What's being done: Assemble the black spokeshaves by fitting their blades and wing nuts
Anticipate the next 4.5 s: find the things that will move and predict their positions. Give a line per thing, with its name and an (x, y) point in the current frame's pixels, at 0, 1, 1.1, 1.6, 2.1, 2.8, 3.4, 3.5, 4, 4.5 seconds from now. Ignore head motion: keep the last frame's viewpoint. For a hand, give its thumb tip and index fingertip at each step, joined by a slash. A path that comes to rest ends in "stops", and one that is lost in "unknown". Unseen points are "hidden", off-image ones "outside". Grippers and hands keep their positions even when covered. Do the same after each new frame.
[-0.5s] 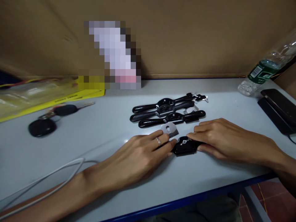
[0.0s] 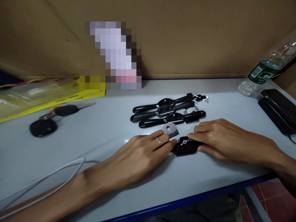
black spokeshave: (185, 146) (183, 149) (182, 149) (181, 150) (187, 147) (187, 145) (219, 90) (218, 93) stops
black spokeshave: (174, 118) (174, 118) (174, 118) (174, 118) (174, 118) (174, 118) (175, 118) (174, 118) (168, 117) (190, 159)
left hand: (168, 151)/(174, 146) (169, 152)/(173, 153) (168, 152)/(172, 152) (170, 150)/(176, 149) (170, 152)/(176, 145) (166, 150)/(175, 140) (158, 123)/(163, 116) (158, 124)/(163, 118) (150, 124)/(157, 119) (157, 159)/(180, 154)
right hand: (202, 146)/(195, 147) (181, 145)/(190, 145) (181, 145)/(189, 145) (187, 138)/(189, 146) (205, 133)/(208, 140) (203, 144)/(201, 143) (225, 98)/(227, 99) (225, 100)/(227, 101) (222, 93)/(222, 96) (194, 117)/(191, 113)

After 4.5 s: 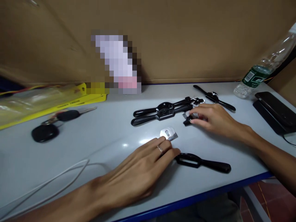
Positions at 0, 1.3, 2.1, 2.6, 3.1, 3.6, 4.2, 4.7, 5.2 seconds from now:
black spokeshave: (189, 160) (189, 155) stops
slotted steel blade: (169, 134) (169, 134) (188, 130) (194, 130) (187, 139) (187, 146) stops
black blade cap: (189, 121) (188, 154) stops
left hand: (158, 161)/(179, 156) (170, 158)/(177, 157) (171, 159)/(177, 156) (171, 159)/(177, 157) (170, 158)/(178, 154) stops
right hand: (192, 119)/(189, 116) (199, 122)/(182, 120) (192, 135)/(186, 132) (197, 131)/(195, 127) (190, 136)/(191, 138) (192, 139)/(189, 143) (200, 113)/(196, 116) (210, 100)/(207, 100) (205, 107)/(204, 106)

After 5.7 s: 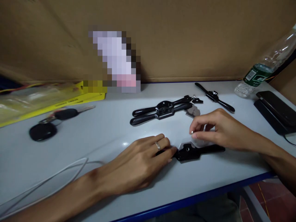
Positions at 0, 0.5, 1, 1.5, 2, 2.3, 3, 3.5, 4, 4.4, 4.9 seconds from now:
black spokeshave: (188, 154) (188, 155) (188, 155) (187, 154) (187, 154) (187, 154) (185, 152) (184, 150) stops
slotted steel blade: (187, 147) (183, 147) (183, 147) (184, 147) (184, 147) (184, 148) (184, 145) (183, 144) stops
black blade cap: (188, 152) (188, 154) (186, 154) (186, 153) (187, 152) (187, 152) (185, 151) (184, 149) stops
silver wing screw: (192, 132) (185, 146) (185, 146) (186, 146) (187, 148) (188, 149) (185, 149) (184, 146) stops
left hand: (166, 155)/(175, 154) (165, 155)/(176, 154) (165, 154)/(177, 153) (165, 154)/(177, 153) (168, 156)/(176, 154) (168, 155)/(177, 154) (166, 152)/(176, 147) (167, 151)/(180, 139) (166, 152)/(177, 142) stops
right hand: (194, 135)/(193, 139) (186, 146)/(189, 153) (184, 146)/(190, 155) (188, 142)/(191, 148) (196, 150)/(191, 159) (197, 152)/(198, 158) (200, 145)/(198, 150) (203, 147)/(191, 147) (204, 147)/(197, 150) (204, 145)/(197, 148) (203, 145)/(197, 147)

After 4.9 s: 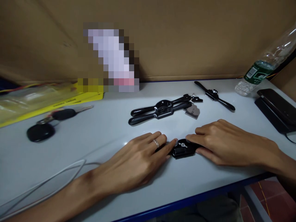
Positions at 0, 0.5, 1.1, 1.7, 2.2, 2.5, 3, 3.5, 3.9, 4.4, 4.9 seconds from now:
black spokeshave: (183, 149) (183, 149) (182, 149) (182, 149) (182, 149) (182, 149) (182, 149) (178, 150) (175, 151) (197, 141) (215, 112)
black spokeshave: (164, 112) (164, 112) (164, 112) (164, 112) (164, 112) (164, 112) (164, 112) (164, 112) (164, 112) (164, 112) (167, 119)
left hand: (166, 152)/(177, 142) (166, 152)/(176, 142) (165, 152)/(176, 142) (166, 152)/(177, 142) (166, 152)/(177, 142) (167, 152)/(177, 141) (166, 152)/(175, 144) (166, 151)/(174, 149) (173, 154)/(177, 143) (153, 119)/(156, 110) (153, 124)/(160, 118)
right hand: (202, 145)/(196, 146) (203, 144)/(198, 147) (205, 144)/(202, 148) (201, 147)/(194, 149) (198, 150)/(193, 154) (200, 146)/(187, 145) (187, 141)/(188, 144) (188, 140)/(188, 147) (180, 147)/(185, 144) (196, 138)/(199, 141) (193, 111)/(200, 112)

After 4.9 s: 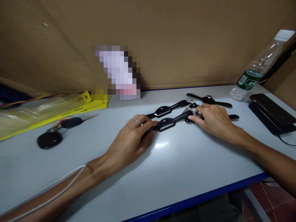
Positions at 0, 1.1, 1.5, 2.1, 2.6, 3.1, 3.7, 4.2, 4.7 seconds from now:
black spokeshave: (166, 124) (182, 157) (181, 152) stops
black spokeshave: (162, 111) (162, 111) (162, 111) (162, 111) (162, 111) (162, 111) (162, 111) (155, 116) (154, 116)
slotted steel blade: hidden (191, 105) (179, 136) (180, 147) stops
slotted steel blade: hidden (186, 109) (186, 109) (186, 109) (185, 110) (181, 129) stops
silver wing screw: hidden hidden hidden hidden hidden hidden (190, 100) (191, 116) (194, 120)
silver wing screw: hidden hidden hidden hidden hidden hidden (190, 103) (187, 117) (188, 123)
left hand: (153, 129)/(159, 123) (162, 154)/(177, 149) (163, 152)/(173, 147) (161, 152)/(172, 147) (166, 154)/(171, 149) stops
right hand: (191, 116)/(197, 117) (195, 108)/(196, 106) (183, 131)/(189, 135) (188, 143)/(197, 146) (193, 114)/(186, 112) (199, 106)/(189, 100) (198, 104)/(190, 95) (197, 111)/(181, 107) (209, 105)/(198, 102)

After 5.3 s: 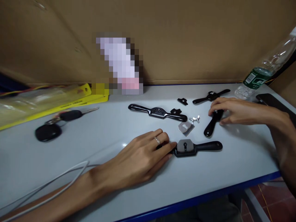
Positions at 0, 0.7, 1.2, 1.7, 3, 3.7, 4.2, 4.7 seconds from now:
black spokeshave: (217, 113) (209, 98) stops
silver wing screw: (197, 118) (197, 118) (203, 117) (208, 118) (182, 141) (180, 143) (198, 118) hidden
right hand: (221, 120)/(210, 117) (208, 105)/(204, 105) (205, 118)/(207, 121) (212, 123)/(212, 125) (182, 139)/(181, 145) (181, 141)/(181, 147) (200, 115)/(197, 121) (195, 116)/(187, 110)

